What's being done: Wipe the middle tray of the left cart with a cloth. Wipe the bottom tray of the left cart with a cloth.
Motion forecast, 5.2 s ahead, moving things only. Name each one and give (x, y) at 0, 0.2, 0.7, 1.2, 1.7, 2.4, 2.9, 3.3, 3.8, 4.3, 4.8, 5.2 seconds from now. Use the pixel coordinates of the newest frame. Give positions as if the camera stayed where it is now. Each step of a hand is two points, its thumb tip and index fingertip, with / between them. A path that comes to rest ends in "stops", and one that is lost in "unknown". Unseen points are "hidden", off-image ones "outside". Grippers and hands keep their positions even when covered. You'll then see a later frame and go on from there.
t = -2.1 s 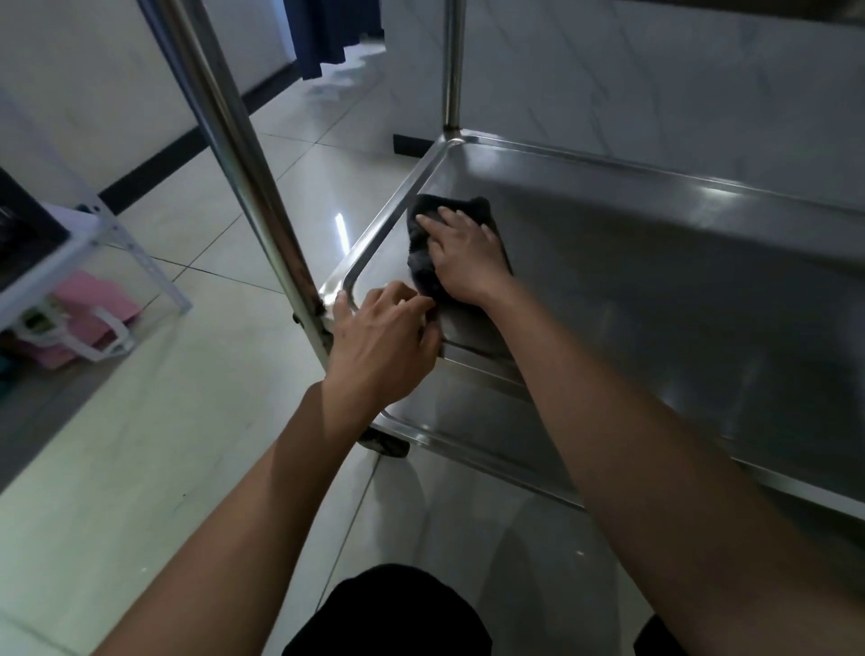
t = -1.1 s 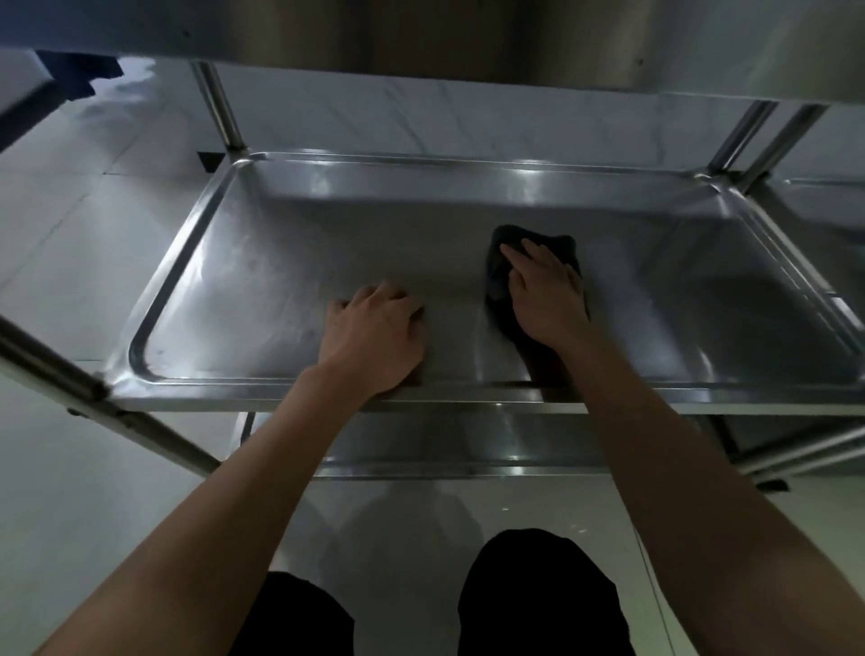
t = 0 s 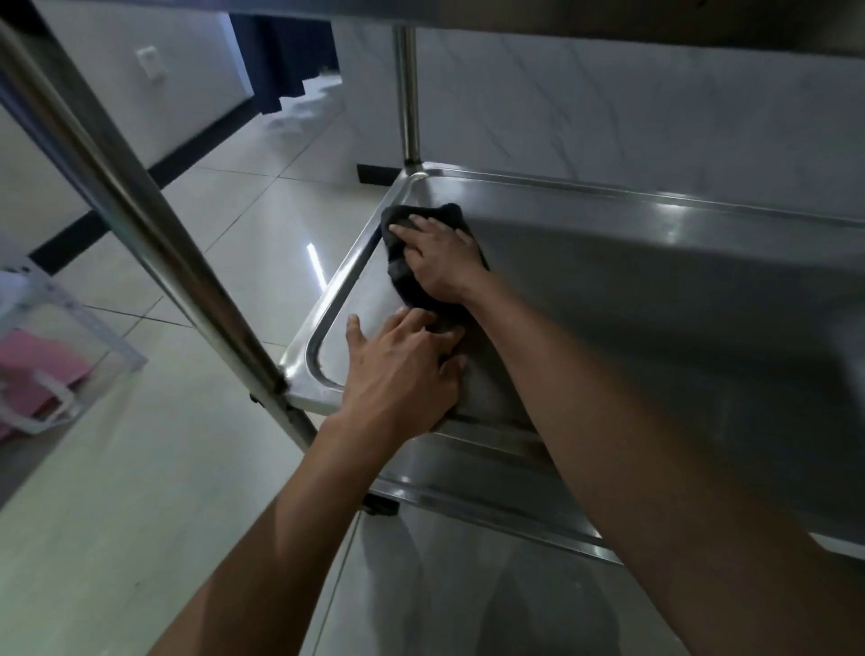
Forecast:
dark folded cloth: (430, 250) (454, 254) (638, 307) (760, 416) (798, 522) hidden hidden hidden hidden outside outside outside
left hand: (463, 350)/(465, 317) (468, 349)/(470, 317) (476, 350)/(473, 326) (473, 363)/(471, 331) (670, 592)/(632, 520) unknown
right hand: (407, 243)/(392, 224) (434, 246)/(421, 226) (622, 301)/(606, 275) (706, 444)/(711, 381) (760, 568)/(713, 487) unknown

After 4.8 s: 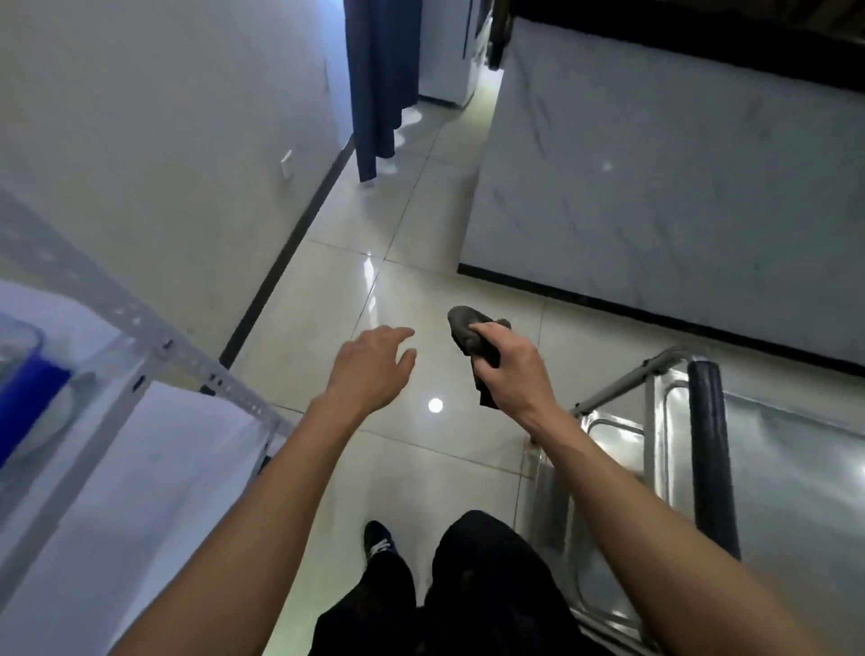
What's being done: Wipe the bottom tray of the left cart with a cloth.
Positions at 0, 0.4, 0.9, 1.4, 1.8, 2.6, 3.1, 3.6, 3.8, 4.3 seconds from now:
dark folded cloth: (476, 341) (538, 269) (602, 194) (685, 193) (786, 239) outside outside outside outside (861, 445)
left hand: (411, 346)/(409, 326) (497, 257)/(499, 247) (566, 181)/(569, 180) (655, 164)/(658, 168) (754, 202)/(760, 207) outside outside outside outside outside
right hand: (478, 358)/(469, 326) (534, 281)/(536, 256) (598, 205)/(604, 186) (680, 199)/(692, 186) (775, 244)/(795, 236) outside outside outside outside (860, 436)/outside

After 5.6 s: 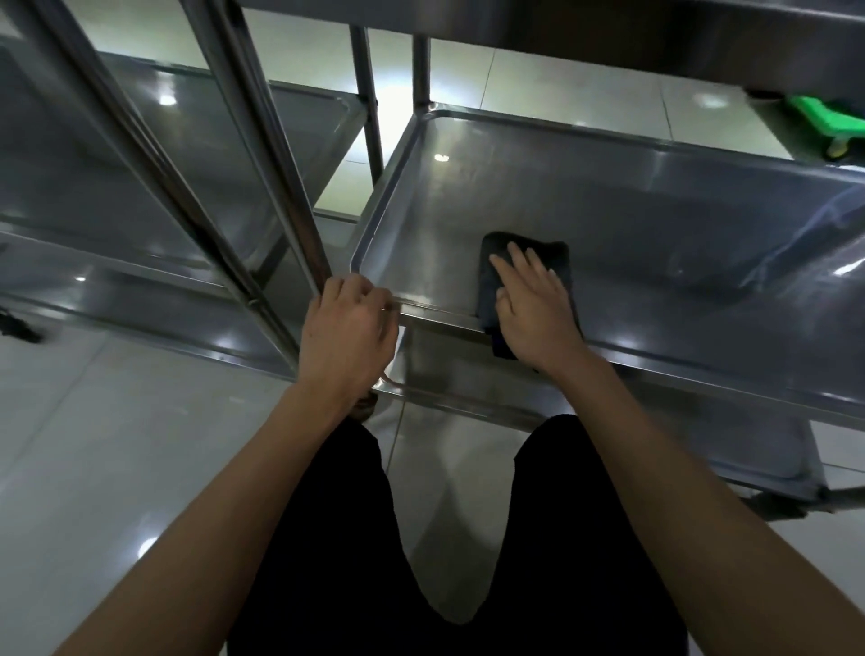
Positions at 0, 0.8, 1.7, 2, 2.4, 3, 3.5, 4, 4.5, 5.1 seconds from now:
dark folded cloth: (523, 287) (427, 267) (733, 327) (705, 313) (532, 254) (425, 221) (610, 234) (689, 287) (695, 325) (838, 344)
left hand: (385, 313)/(381, 305) (370, 337)/(381, 316) (601, 336)/(598, 333) (575, 323)/(572, 317) (419, 288)/(414, 282) (416, 283)/(409, 278) (562, 287)/(551, 282) (664, 371)/(632, 322) (673, 369)/(632, 319) (809, 368)/(781, 349)
right hand: (506, 289)/(498, 255) (407, 267)/(394, 235) (721, 320)/(718, 286) (693, 302)/(689, 269) (511, 249)/(508, 218) (409, 219)/(392, 195) (593, 225)/(585, 202) (669, 282)/(662, 254) (672, 318)/(667, 294) (818, 329)/(826, 301)

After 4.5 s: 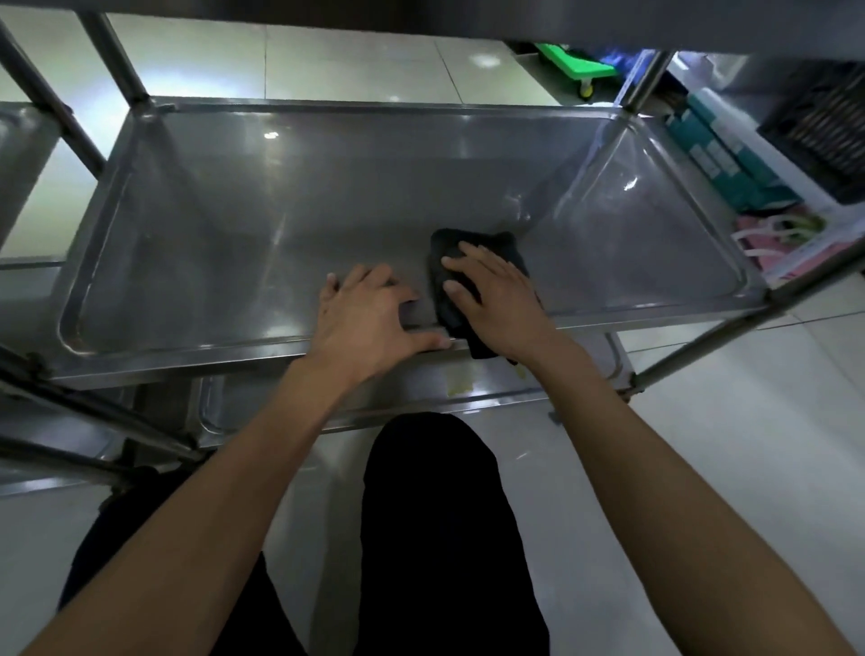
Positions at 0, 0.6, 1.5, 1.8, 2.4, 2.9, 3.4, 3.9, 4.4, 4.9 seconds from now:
dark folded cloth: (477, 284) (593, 265) (653, 240) (543, 226) (489, 222) (643, 214) (653, 202) (506, 203) (465, 271) (516, 304)
left hand: (456, 339)/(419, 296) (568, 297)/(549, 285) (597, 287)/(572, 288) (480, 259)/(456, 274) (451, 273)/(441, 271) (576, 268)/(557, 269) (579, 271)/(568, 270) (477, 306)/(457, 290) (444, 357)/(420, 316) (464, 327)/(441, 289)
right hand: (455, 284)/(447, 261) (575, 257)/(576, 230) (638, 221)/(637, 201) (527, 218)/(520, 193) (476, 211)/(468, 189) (633, 204)/(630, 184) (644, 187)/(641, 167) (490, 192)/(481, 172) (450, 275)/(438, 248) (497, 313)/(496, 274)

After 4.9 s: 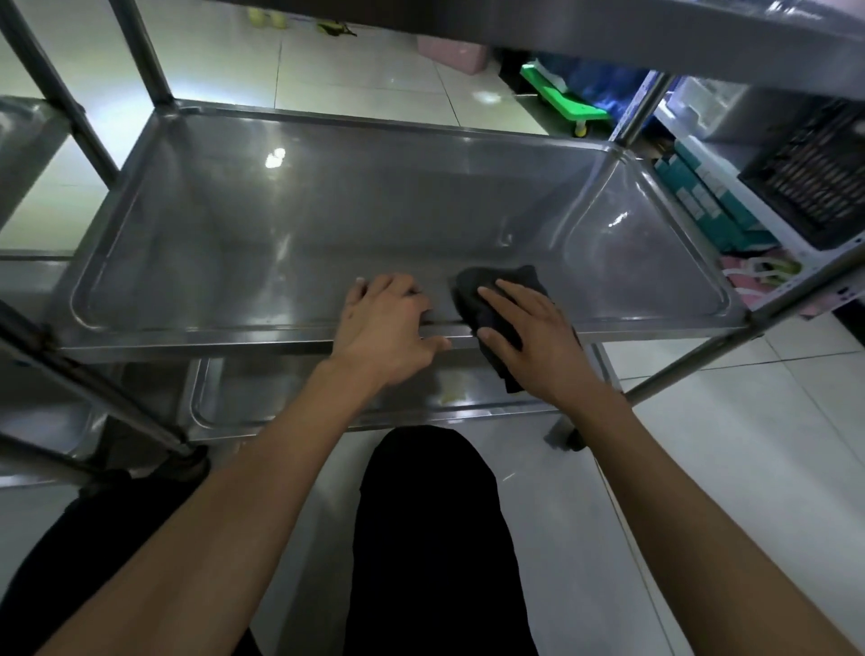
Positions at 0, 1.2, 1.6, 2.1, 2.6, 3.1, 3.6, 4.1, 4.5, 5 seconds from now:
dark folded cloth: (504, 318) (401, 386) (362, 398) (323, 391) (227, 384) (358, 375) (470, 370) (407, 363) (299, 346) (250, 348)
left hand: (452, 338)/(432, 301) (306, 422)/(312, 411) (288, 437)/(290, 414) (230, 452)/(229, 435) (210, 452)/(210, 440) (328, 420)/(331, 415) (399, 411)/(397, 407) (343, 410)/(345, 398) (249, 404)/(243, 405) (247, 404)/(242, 402)
right hand: (485, 325)/(486, 288) (399, 382)/(395, 366) (360, 409)/(357, 385) (311, 401)/(309, 377) (219, 401)/(206, 374) (354, 387)/(345, 364) (475, 381)/(465, 360) (405, 373)/(397, 353) (293, 354)/(281, 335) (247, 356)/(232, 338)

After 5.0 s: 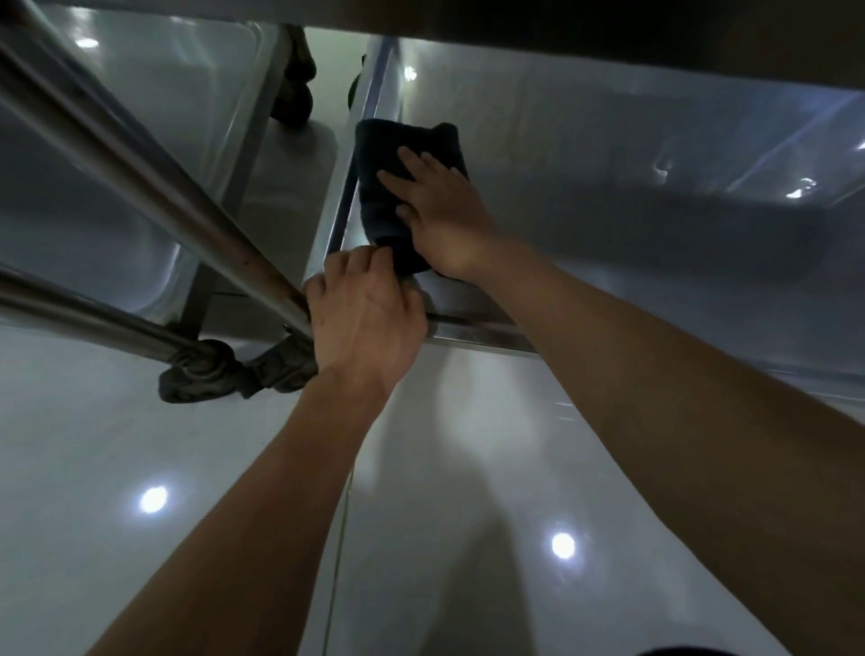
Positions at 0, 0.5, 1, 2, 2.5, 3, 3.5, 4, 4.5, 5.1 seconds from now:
dark folded cloth: (408, 189) (664, 208) (781, 317) (849, 303) outside outside (731, 233) (735, 215) outside outside
left hand: (401, 285)/(391, 279) (609, 320)/(608, 294) (670, 382)/(651, 337) (797, 358)/(757, 336) outside outside (688, 300)/(663, 288) (719, 291)/(691, 273) outside outside
right hand: (403, 202)/(381, 167) (656, 219)/(648, 179) (788, 342)/(768, 290) (824, 310)/(823, 258) outside outside (712, 231)/(713, 180) (724, 210)/(719, 165) outside outside

